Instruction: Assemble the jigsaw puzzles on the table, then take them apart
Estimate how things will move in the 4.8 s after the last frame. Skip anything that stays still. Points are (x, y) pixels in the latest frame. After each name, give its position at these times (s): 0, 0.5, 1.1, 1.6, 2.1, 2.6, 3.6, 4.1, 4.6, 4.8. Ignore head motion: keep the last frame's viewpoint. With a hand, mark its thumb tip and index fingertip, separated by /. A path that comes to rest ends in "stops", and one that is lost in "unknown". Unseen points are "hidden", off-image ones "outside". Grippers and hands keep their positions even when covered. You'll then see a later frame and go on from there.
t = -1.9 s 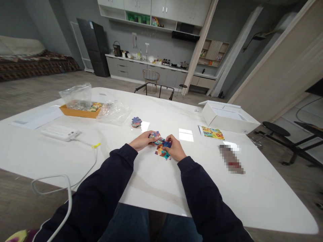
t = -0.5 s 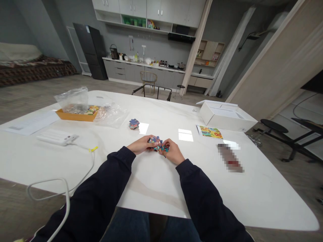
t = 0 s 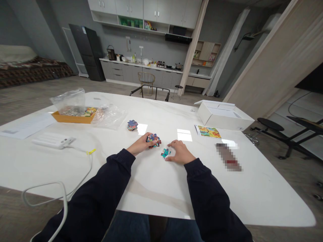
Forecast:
stack of colorful puzzle pieces: (153, 141) (160, 144) (166, 145) (168, 154) (180, 135) (182, 132) (184, 125) stops
left hand: (159, 141)/(156, 138) (163, 144)/(161, 141) (172, 150)/(170, 136) (171, 157)/(176, 143) (182, 140)/(184, 134) (190, 128)/(189, 123) (131, 133)/(132, 135) (133, 133)/(133, 135) (133, 130)/(130, 125) (142, 128)/(133, 115)
right hand: (165, 158)/(166, 146) (165, 145)/(167, 143) (167, 139)/(166, 140) (167, 149)/(165, 147) (202, 137)/(198, 138) (198, 139)/(196, 140) (201, 153)/(196, 148) unknown

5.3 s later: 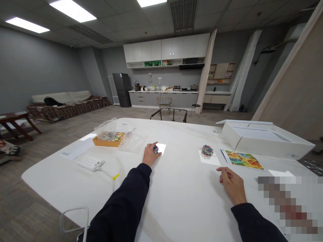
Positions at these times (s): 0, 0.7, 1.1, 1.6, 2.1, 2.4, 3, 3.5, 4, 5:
dark blue corner puzzle piece: (156, 149) (153, 149) (173, 177) (170, 165) (171, 167) (175, 179) (169, 177) (172, 163) stops
blue puzzle piece with orange spot: hidden hidden (154, 149) (154, 149) (154, 149) (154, 149) (154, 149) (154, 149) (152, 150) (173, 172)
left hand: (160, 153)/(158, 144) (157, 150)/(154, 145) (173, 182)/(173, 166) (170, 173)/(168, 156) (169, 171)/(168, 160) (170, 182)/(171, 171) (171, 183)/(170, 170) (170, 163)/(172, 156) (155, 151)/(154, 149) (173, 175)/(171, 167)

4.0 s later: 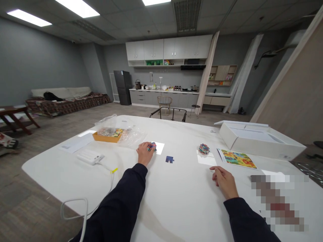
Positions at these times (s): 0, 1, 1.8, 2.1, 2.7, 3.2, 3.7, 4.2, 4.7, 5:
blue puzzle piece with orange spot: (151, 146) (170, 168) (169, 166) stops
blue and red-orange puzzle piece: hidden (151, 146) (151, 146) (151, 146) (151, 146) (151, 146) (151, 147) (152, 147) (169, 189) (169, 188)
left hand: (153, 148)/(153, 146) (169, 171)/(168, 163) (168, 168)/(170, 167) (167, 168)/(170, 167) (167, 168)/(171, 167) (166, 169)/(172, 168) (153, 152)/(152, 146) (153, 150)/(152, 144) (168, 197)/(171, 179) (167, 193)/(168, 182)

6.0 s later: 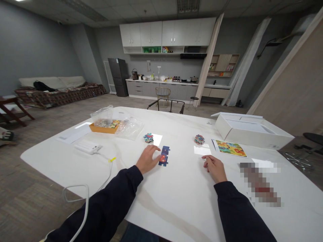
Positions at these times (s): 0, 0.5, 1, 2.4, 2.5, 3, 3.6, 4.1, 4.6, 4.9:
blue, red and teal puzzle piece: (148, 137) (149, 136) (148, 137) (163, 169) stops
light blue leaf-patterned corner puzzle piece: hidden hidden hidden (147, 137) (147, 137) (147, 137) (147, 137) (147, 137) (147, 137) (157, 147)
left hand: (159, 154)/(160, 151) (151, 138)/(148, 134) (150, 139)/(148, 134) (159, 174)/(166, 161) (159, 174)/(165, 160) (159, 173)/(163, 164) (159, 173)/(162, 169) (158, 163)/(159, 159) (150, 138)/(145, 133) (155, 152)/(155, 143)

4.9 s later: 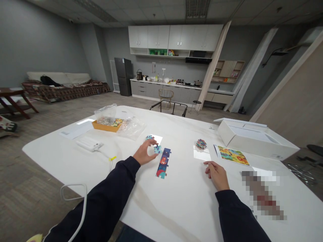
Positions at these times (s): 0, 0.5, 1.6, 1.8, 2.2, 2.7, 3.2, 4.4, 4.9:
light blue leaf-patterned corner puzzle piece: (158, 149) (158, 182) (158, 184) (158, 184) (158, 184) hidden hidden (156, 182) (157, 183)
teal and maroon patterned puzzle piece: hidden (149, 139) (149, 137) (150, 137) (162, 169) (163, 193) (167, 188) (175, 185) (168, 187)
left hand: (156, 154)/(156, 145) (154, 188)/(161, 179) (152, 139)/(148, 135) (153, 140)/(150, 135) (157, 173)/(160, 163) (159, 200)/(164, 186) (164, 193)/(168, 183) (159, 185)/(165, 176) (154, 184)/(161, 182)
right hand: (208, 164)/(204, 164) (207, 164)/(204, 165) (207, 164)/(204, 165) (207, 164)/(204, 165) (208, 164)/(204, 165) (208, 164)/(204, 165) (207, 164)/(204, 165) (173, 181)/(177, 178) (168, 185)/(175, 183)

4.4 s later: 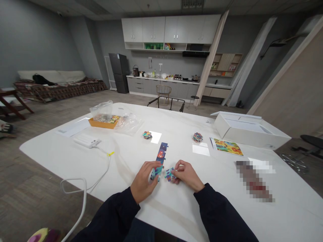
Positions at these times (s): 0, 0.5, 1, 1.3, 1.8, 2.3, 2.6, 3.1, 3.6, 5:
teal and maroon patterned puzzle piece: (171, 175) (165, 177) (164, 178) (165, 177) (165, 177) (165, 177) (167, 177) (170, 171) (170, 177) (166, 179)
left hand: (155, 176)/(161, 168) (151, 175)/(158, 173) stops
right hand: (169, 171)/(174, 169) (165, 176)/(171, 174) (166, 177)/(169, 176) (167, 177)/(166, 173) (165, 178)/(165, 173) (164, 180)/(165, 173) (164, 183)/(165, 174) (170, 177)/(167, 164) (167, 172)/(171, 171) (167, 175)/(171, 175)

